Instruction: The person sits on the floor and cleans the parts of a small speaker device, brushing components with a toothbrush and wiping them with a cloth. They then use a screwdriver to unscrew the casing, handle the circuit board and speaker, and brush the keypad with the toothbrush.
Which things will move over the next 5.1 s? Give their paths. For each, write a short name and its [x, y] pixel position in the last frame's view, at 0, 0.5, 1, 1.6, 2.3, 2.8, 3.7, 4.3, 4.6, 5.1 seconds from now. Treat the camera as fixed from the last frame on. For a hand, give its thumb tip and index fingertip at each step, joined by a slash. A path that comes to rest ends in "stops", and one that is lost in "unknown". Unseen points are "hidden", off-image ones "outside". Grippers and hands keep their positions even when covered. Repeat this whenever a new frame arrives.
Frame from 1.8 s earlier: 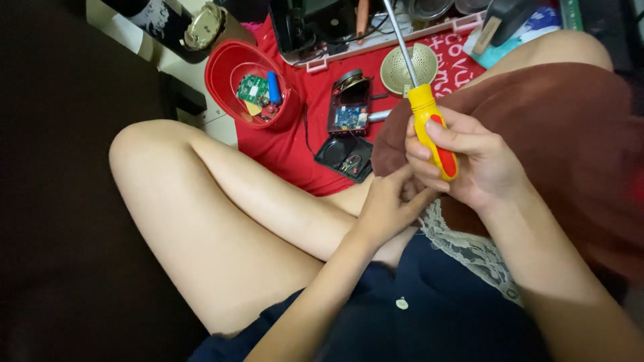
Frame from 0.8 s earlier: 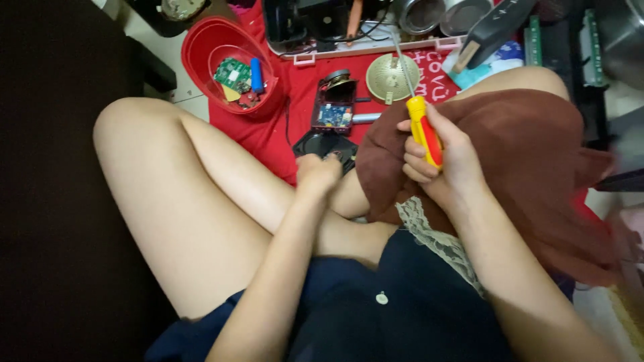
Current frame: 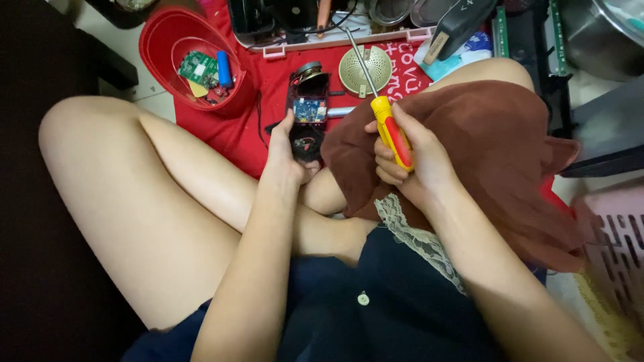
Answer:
yellow and red screwdriver: [380, 105] [375, 127] [360, 144] [362, 140] [367, 155] [376, 160] [380, 155] [371, 147] [376, 137] [374, 134]
black plastic speaker cover: [304, 140] [297, 130] [302, 123] [303, 123] [279, 149] [274, 146] stops
dark red casing with blue circuit board: [309, 101] [309, 101] [309, 101] [309, 101] [309, 101] [309, 101] [309, 101] [312, 117] [317, 111] [313, 110]
small round speaker driver: [307, 72] [307, 72] [307, 72] [307, 69] [293, 73] stops
left hand: [291, 103]/[305, 127] [283, 108]/[300, 119] [274, 92]/[294, 104] [278, 98]/[293, 104] [244, 123]/[280, 128] [226, 132]/[273, 121] [270, 141]/[233, 150] [300, 145]/[308, 151] [311, 153]/[309, 152] [309, 150]/[310, 150]
right hand: [398, 102]/[371, 125] [379, 135]/[377, 145] [367, 150]/[364, 160] [370, 145]/[366, 155] [381, 164]/[369, 165] [392, 161]/[373, 163] [391, 158]/[380, 158] [382, 155]/[376, 148] [386, 147]/[385, 138] [383, 144]/[382, 137]

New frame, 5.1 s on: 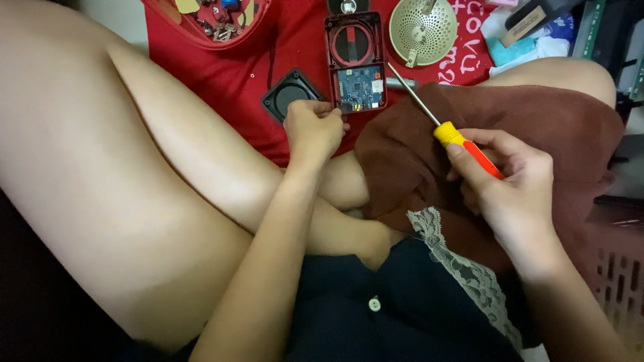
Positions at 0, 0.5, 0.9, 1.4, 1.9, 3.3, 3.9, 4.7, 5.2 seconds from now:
yellow and red screwdriver: [445, 132] [443, 153] [444, 155] [437, 157] [437, 163] [449, 167] [441, 172] [458, 163] [428, 173]
dark red casing with blue circuit board: [356, 63] [356, 64] [359, 67] [358, 64] [366, 65] [344, 78] [344, 77] [344, 84] [352, 90]
left hand: [334, 115]/[333, 114] [333, 116]/[332, 115] [334, 118]/[332, 115] [331, 117]/[332, 114] [329, 49]/[319, 76] [311, 67]/[322, 84] [309, 63]/[324, 81] [311, 64]/[328, 80] [316, 65]/[329, 87]
right hand: [455, 150]/[453, 137] [458, 168]/[452, 154] [457, 171]/[453, 161] [452, 179]/[452, 162] [451, 185]/[454, 167] [462, 192]/[466, 166] [455, 198]/[462, 173] [468, 190]/[475, 166] [439, 195]/[445, 169]

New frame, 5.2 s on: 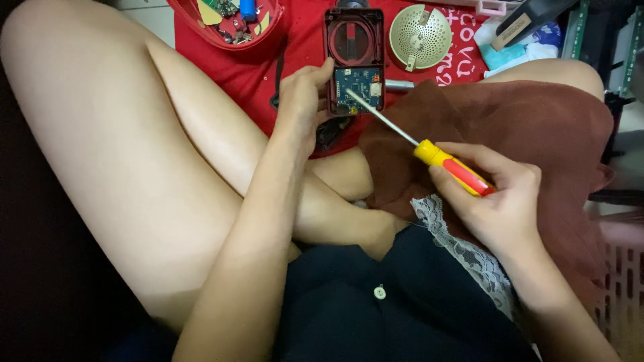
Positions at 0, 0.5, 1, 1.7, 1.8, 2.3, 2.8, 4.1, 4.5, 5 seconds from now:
yellow and red screwdriver: [426, 151] [424, 144] [425, 144] [420, 132] [418, 132] [415, 126] [410, 125] [353, 93] [317, 102] [315, 100]
dark red casing with blue circuit board: [355, 62] [360, 63] [361, 63] [354, 72] [353, 73] [348, 69] [348, 73] [338, 107] [315, 109] [301, 109]
left hand: [325, 59]/[336, 79] [339, 70]/[341, 80] [342, 72]/[342, 78] [343, 82]/[333, 80] [342, 85]/[331, 83] [337, 79]/[325, 81] [336, 81]/[325, 86] [305, 109]/[312, 112] [330, 121]/[314, 67] [342, 105]/[324, 95]
right hand: [436, 171]/[442, 147] [434, 164]/[439, 143] [437, 165]/[439, 143] [430, 150]/[434, 127] [430, 151]/[431, 121] [423, 150]/[435, 122] [424, 156]/[403, 124] [396, 81]/[376, 55] [338, 98]/outside [316, 77]/[345, 63]

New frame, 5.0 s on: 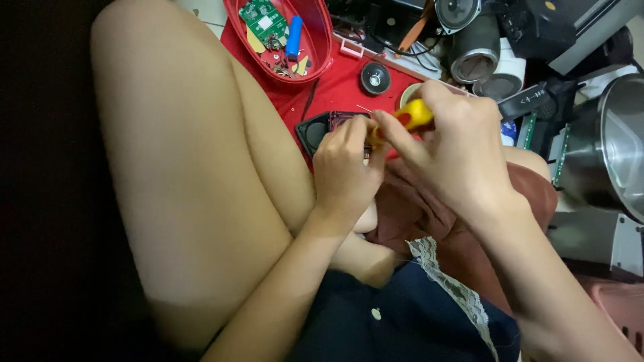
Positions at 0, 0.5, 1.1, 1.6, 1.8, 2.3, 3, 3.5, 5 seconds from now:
yellow and red screwdriver: [380, 134] [387, 131] [396, 129] [398, 135] [399, 139] [399, 141] [399, 132] [402, 139] [410, 144]
left hand: [384, 143]/[373, 132] [397, 146]/[390, 113] [393, 146]/[396, 108] [395, 147]/[400, 116] [399, 153]/[401, 122] [401, 155]/[405, 120] [394, 153]/[401, 116] [391, 154]/[395, 125] [409, 167]/[393, 110]
right hand: [386, 117]/[413, 113] [402, 125]/[424, 109] [430, 142]/[413, 116] [429, 150]/[405, 124] [427, 121]/[447, 128] [425, 126]/[442, 123] [409, 150]/[415, 98] [399, 131]/[423, 112] [418, 158]/[435, 99]

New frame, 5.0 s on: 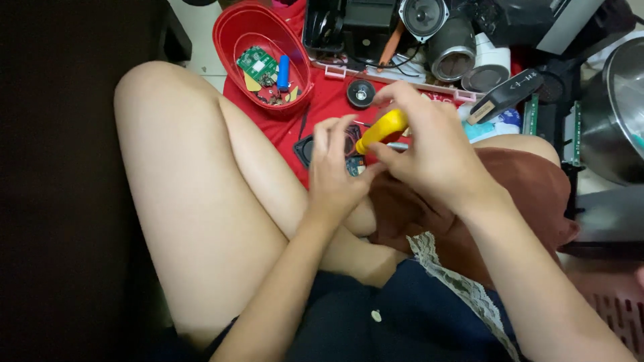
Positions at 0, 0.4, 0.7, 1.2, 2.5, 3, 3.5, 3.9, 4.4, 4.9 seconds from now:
yellow and red screwdriver: [366, 142] [396, 141] [399, 143] [432, 151] [450, 155] [467, 157] [480, 160] [471, 160] [428, 167] [410, 162]
left hand: [383, 163]/[354, 116] [324, 178]/[321, 156] [321, 169]/[322, 159] [331, 162]/[327, 161] [337, 163]/[332, 153] [359, 121]/[351, 123] [398, 101]/[397, 106] [329, 154]/[329, 155] [344, 143]/[342, 150] [360, 145]/[354, 154]
right hand: [378, 153]/[375, 101] [394, 143]/[406, 137] [402, 142]/[411, 137] [441, 147]/[446, 144] [460, 149]/[472, 149] [485, 153]/[488, 157] [492, 156]/[497, 158] [481, 154]/[488, 156] [435, 154]/[440, 158] [413, 152]/[420, 155]

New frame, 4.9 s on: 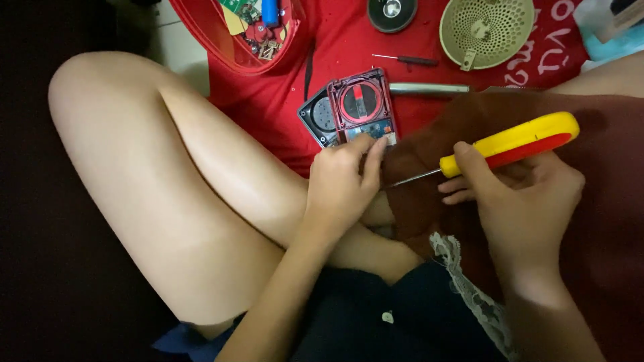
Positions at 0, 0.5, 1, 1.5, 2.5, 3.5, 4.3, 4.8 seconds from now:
yellow and red screwdriver: [459, 163] [467, 171] [468, 172] [470, 169] [521, 144] [433, 136] [434, 132] [413, 122]
dark red casing with blue circuit board: [363, 113] [363, 113] [363, 113] [366, 116] [362, 122] [364, 127] stops
left hand: [379, 144]/[372, 155] [386, 152]/[377, 167] [368, 160]/[363, 162] [393, 125]/[388, 119] [356, 133]/[317, 123] [405, 155]/[331, 100] stops
right hand: [465, 149]/[479, 148] [474, 157]/[485, 157] [480, 155]/[489, 152] [476, 158]/[487, 157] [538, 136]/[548, 139] [428, 132]/[465, 135] [432, 124]/[467, 136] [408, 128]/[438, 90]

